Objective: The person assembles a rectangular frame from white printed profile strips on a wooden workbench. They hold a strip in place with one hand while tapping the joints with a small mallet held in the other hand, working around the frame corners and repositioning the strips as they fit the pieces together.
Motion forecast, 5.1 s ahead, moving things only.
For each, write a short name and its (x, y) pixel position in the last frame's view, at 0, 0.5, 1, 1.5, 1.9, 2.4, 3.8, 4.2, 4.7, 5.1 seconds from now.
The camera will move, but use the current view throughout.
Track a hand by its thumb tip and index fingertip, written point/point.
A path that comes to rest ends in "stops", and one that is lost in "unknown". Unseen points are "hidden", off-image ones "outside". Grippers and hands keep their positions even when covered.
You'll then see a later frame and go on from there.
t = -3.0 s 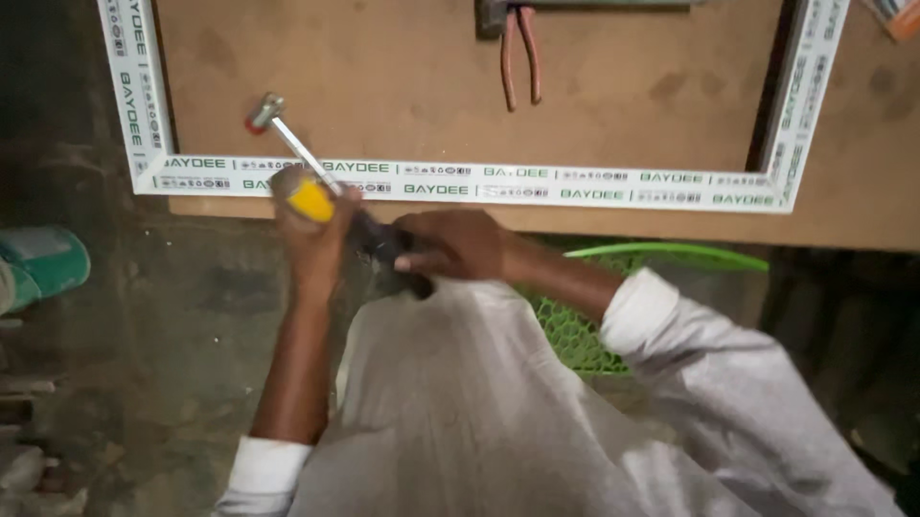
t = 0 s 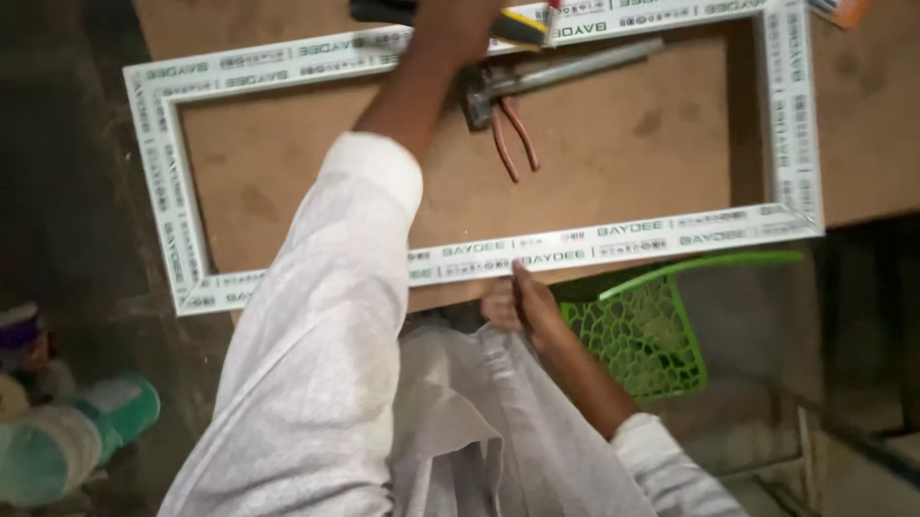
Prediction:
chisel with yellow and black handle: (489, 20) (452, 232) (323, 278) (157, 281) (189, 266) (199, 280) (280, 211) (280, 210) (298, 220) (300, 216)
small red-tipped mallet with black grip: hidden (489, 224) (439, 201) (437, 186) (471, 165) (474, 168) (473, 178) stops
left hand: (496, 31)/(502, 13) (467, 228)/(456, 202) (341, 259)/(316, 241) (164, 260)/(146, 285) (214, 250)/(210, 268) (227, 266)/(186, 277) (291, 213)/(288, 184) (294, 214)/(279, 185) (303, 227)/(296, 197) (300, 225)/(295, 199)
right hand: (511, 272)/(502, 292) (471, 302)/(457, 268) (457, 251)/(456, 238) (444, 227)/(447, 216) (465, 207)/(470, 201) (470, 204)/(474, 199) (471, 214)/(475, 208) stops

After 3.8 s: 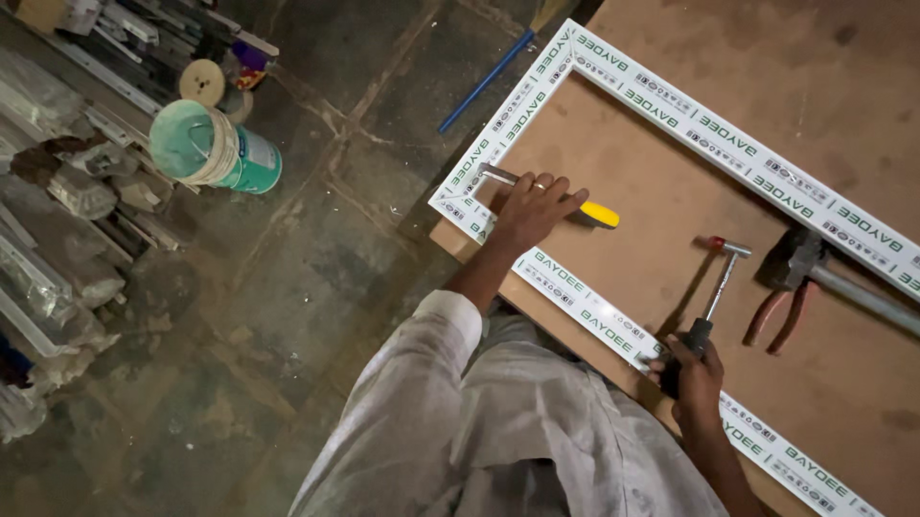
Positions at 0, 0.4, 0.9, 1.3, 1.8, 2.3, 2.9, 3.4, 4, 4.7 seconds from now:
chisel with yellow and black handle: (555, 198) (549, 195) (553, 213) (556, 211) (548, 199) (544, 196) (544, 196) (541, 195) (538, 190) (543, 200)
left hand: (559, 207)/(583, 190) (555, 207)/(570, 181) (549, 221)/(571, 199) (549, 217)/(567, 199) (554, 214)/(559, 185) (550, 208)/(556, 186) (549, 208)/(553, 184) (541, 203)/(550, 182) (536, 200)/(548, 180) (542, 212)/(551, 184)

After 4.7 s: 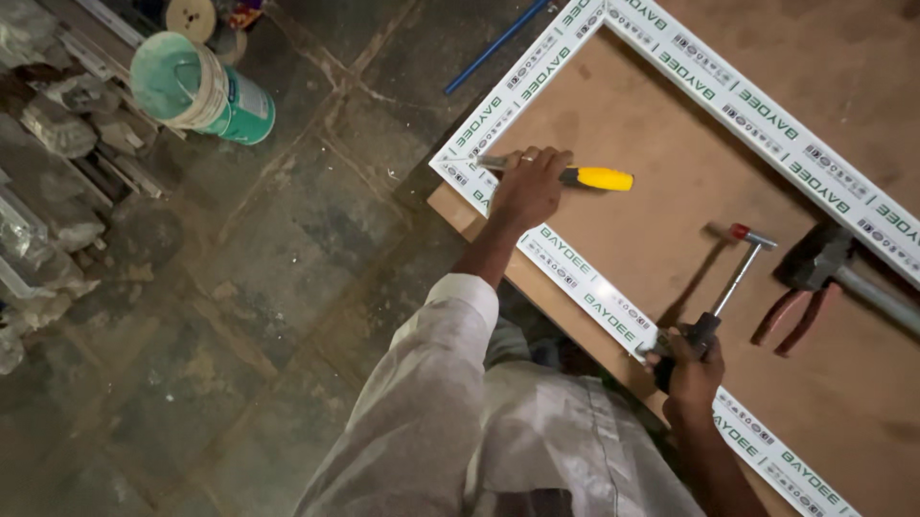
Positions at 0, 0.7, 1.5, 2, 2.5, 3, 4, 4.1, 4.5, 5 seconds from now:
small red-tipped mallet with black grip: (714, 313) (717, 315) (712, 313) (712, 315) (712, 313) (721, 318) (735, 335) (732, 329) (679, 302) (656, 286)
left hand: (555, 185)/(568, 155) (556, 179)/(577, 153) (574, 181)/(562, 148) (569, 180)/(561, 149) stops
right hand: (675, 332)/(682, 328) (675, 334)/(682, 330) (671, 330)/(677, 327) (671, 330)/(677, 327) (671, 330)/(678, 326) (677, 335)/(687, 328) (689, 346)/(702, 338) (693, 343)/(701, 336) (650, 325)/(653, 314) (624, 309)/(636, 299)

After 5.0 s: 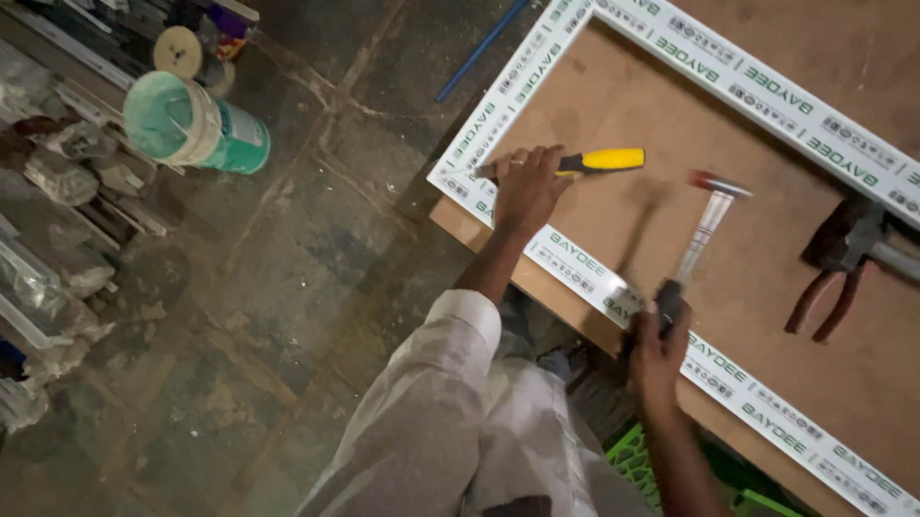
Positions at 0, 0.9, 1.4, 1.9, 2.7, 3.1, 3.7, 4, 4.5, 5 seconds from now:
small red-tipped mallet with black grip: (680, 279) (680, 264) (716, 275) (690, 276) (694, 275) (704, 271) (670, 269) (670, 274) (704, 284) (642, 260)
right hand: (649, 306)/(660, 294) (652, 294)/(664, 282) (676, 297)/(692, 292) (652, 299)/(670, 296) (653, 303)/(678, 285) (652, 302)/(683, 281) (636, 310)/(659, 292) (635, 311)/(658, 293) (646, 307)/(677, 291) (622, 307)/(645, 279)

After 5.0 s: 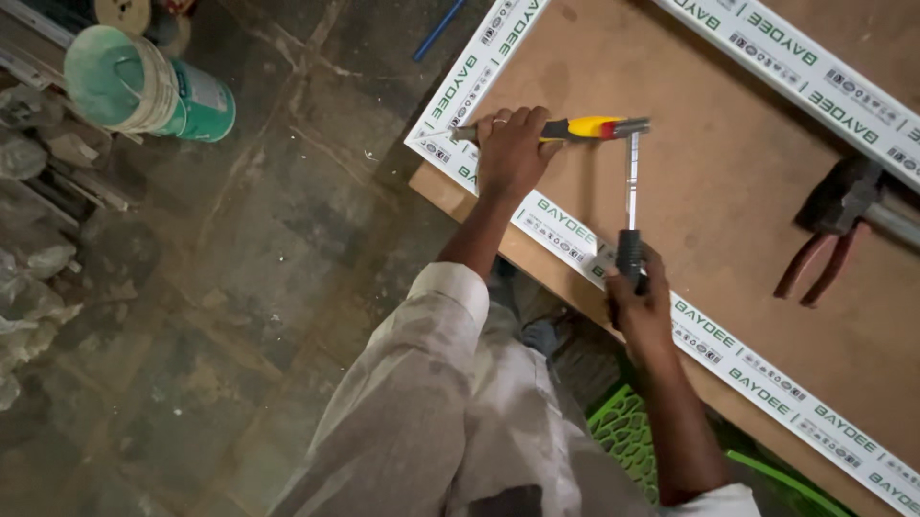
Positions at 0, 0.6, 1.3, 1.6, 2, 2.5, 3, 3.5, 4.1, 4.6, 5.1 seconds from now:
chisel with yellow and black handle: (543, 131) (543, 130) (538, 129) (536, 129) (535, 129) (527, 139) (516, 143) (525, 141) (536, 135) (525, 149) (528, 152)
small red-tipped mallet with black grip: (631, 224) (673, 225) (705, 232) (686, 223) (686, 246) (619, 231) (629, 225) (670, 246) (678, 231) outside (683, 275)
left hand: (559, 146)/(545, 118) (557, 145)/(542, 122) (554, 143)/(538, 124) (549, 144)/(535, 122) (543, 138)/(533, 120) (537, 142)/(524, 119) (526, 154)/(521, 139) (537, 138)/(527, 116) (541, 142)/(532, 113) (535, 158)/(527, 140) (536, 162)/(530, 141)
right hand: (611, 273)/(634, 243) (627, 267)/(648, 245) (639, 251)/(658, 238) (629, 247)/(651, 235) (621, 265)/(649, 248) (595, 270)/(623, 247) (595, 265)/(622, 242) (614, 275)/(648, 258) (632, 271)/(671, 248) outside (676, 285)/(665, 309)

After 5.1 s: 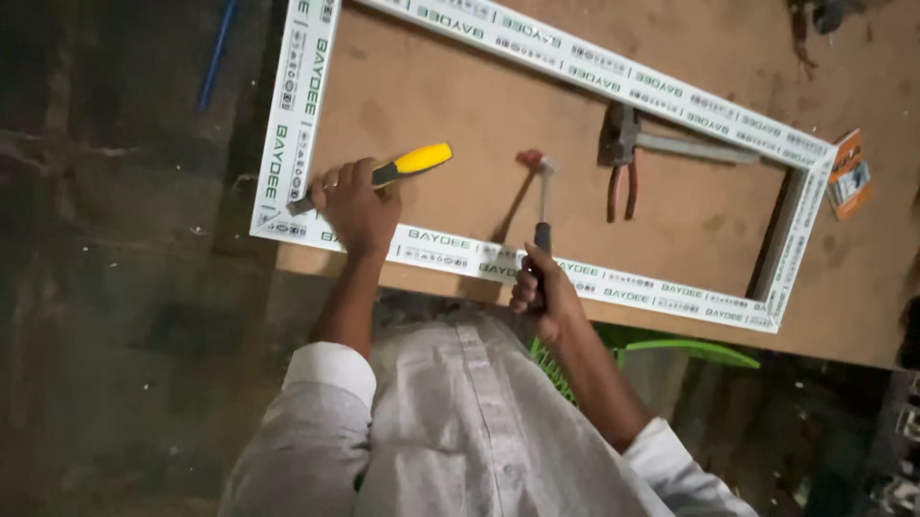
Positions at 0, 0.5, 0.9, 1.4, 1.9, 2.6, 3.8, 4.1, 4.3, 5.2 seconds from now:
chisel with yellow and black handle: (374, 177) (366, 160) stops
small red-tipped mallet with black grip: (543, 231) (718, 213) (563, 216) (555, 181) (577, 170) (576, 188) (497, 200) (569, 179) (549, 192) (547, 193)
left hand: (385, 182)/(371, 166) (379, 167)/(363, 148) (379, 163)/(361, 145) (380, 166)/(364, 146) (377, 169)/(364, 147) (370, 167)/(359, 150) (371, 167)/(356, 145) (373, 171)/(360, 151) (374, 172)/(360, 152) (366, 170)/(359, 148)
right hand: (542, 241)/(543, 263) (663, 235)/(666, 257) (568, 244)/(558, 246) (532, 219)/(536, 216) (544, 212)/(545, 213) (542, 219)/(539, 222) (492, 241)/(493, 228) (538, 218)/(542, 205) (510, 228)/(514, 216) (520, 231)/(516, 223)

